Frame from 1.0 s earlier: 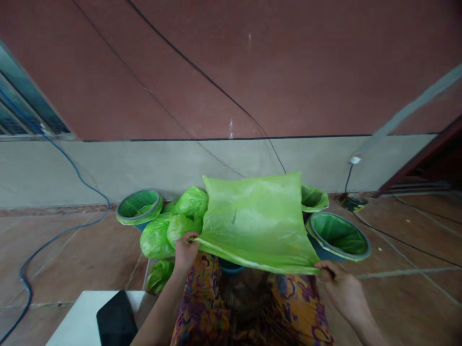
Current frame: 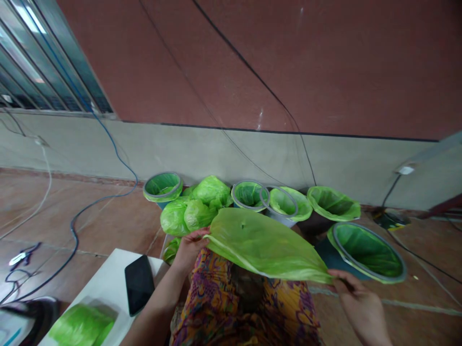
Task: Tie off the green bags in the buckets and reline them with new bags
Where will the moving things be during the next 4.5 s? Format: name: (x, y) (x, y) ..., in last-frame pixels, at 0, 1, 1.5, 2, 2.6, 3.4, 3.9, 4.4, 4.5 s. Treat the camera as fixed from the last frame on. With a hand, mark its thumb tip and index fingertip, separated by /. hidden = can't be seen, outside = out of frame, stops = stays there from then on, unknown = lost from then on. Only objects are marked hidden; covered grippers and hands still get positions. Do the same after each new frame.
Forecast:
green plastic bag: (265, 246) (263, 246) (259, 245) (260, 245) (261, 243) (244, 255) (216, 259) (194, 266) (190, 272)
left hand: (211, 239)/(208, 234) (206, 243)/(200, 242) (195, 239)/(192, 240) (200, 239)/(195, 243) (198, 242)/(197, 238) (172, 221)/(179, 226) (191, 241)/(196, 247) (167, 258)/(166, 259) (157, 267)/(155, 266)
right hand: (334, 279)/(330, 273) (334, 283)/(332, 277) (333, 282)/(330, 277) (332, 280)/(330, 274) (337, 278)/(334, 272) (244, 328)/(234, 336) outside/(170, 345) (218, 245)/(216, 250) (223, 248)/(220, 252)

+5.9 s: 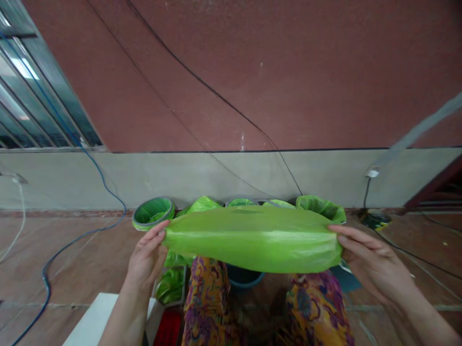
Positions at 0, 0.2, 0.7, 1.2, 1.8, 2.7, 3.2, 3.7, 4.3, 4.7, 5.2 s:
green plastic bag: (253, 238) (259, 228) (271, 235) (280, 247) (300, 291) (312, 308) (312, 306) (302, 290) (299, 263) (291, 252) (289, 242)
left hand: (166, 231)/(168, 221) (179, 232)/(180, 217) (202, 226)/(205, 221) (198, 210)/(196, 210) (249, 246)/(248, 252) (284, 295)/(282, 295) unknown
right hand: (337, 239)/(329, 228) (342, 253)/(334, 223) (352, 248)/(347, 244) (383, 232)/(371, 232) (376, 285)/(375, 293) (354, 294)/(346, 295) (358, 293)/(333, 290) (371, 332)/(358, 310) (384, 288)/(372, 279) (371, 284)/(355, 266) (358, 269)/(349, 244)

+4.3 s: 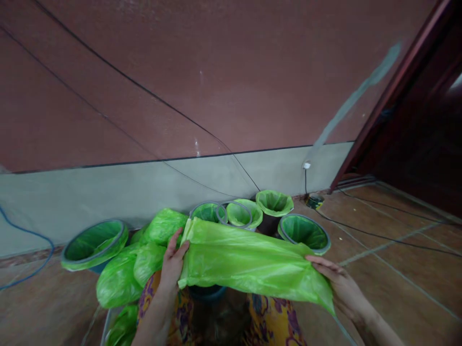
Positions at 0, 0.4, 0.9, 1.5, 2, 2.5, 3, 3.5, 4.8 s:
green plastic bag: (251, 262) (241, 255) (240, 245) (236, 246) (225, 244) (189, 259) (208, 263) (209, 276) (212, 270)
left hand: (190, 240)/(182, 229) (179, 239)/(180, 228) (181, 250)/(184, 228) (171, 247)/(174, 243) (160, 246)/(163, 242) (160, 257)/(162, 251) (209, 260)/(211, 263) (200, 254)/(207, 252) (190, 262)/(183, 248)
right hand: (314, 264)/(307, 258) (304, 265)/(294, 251) (295, 254)/(289, 233) (291, 236)/(287, 233) (277, 231)/(276, 229) (227, 259)/(228, 248) (208, 266)/(209, 261) (220, 272)/(218, 259) (213, 256)/(213, 259)

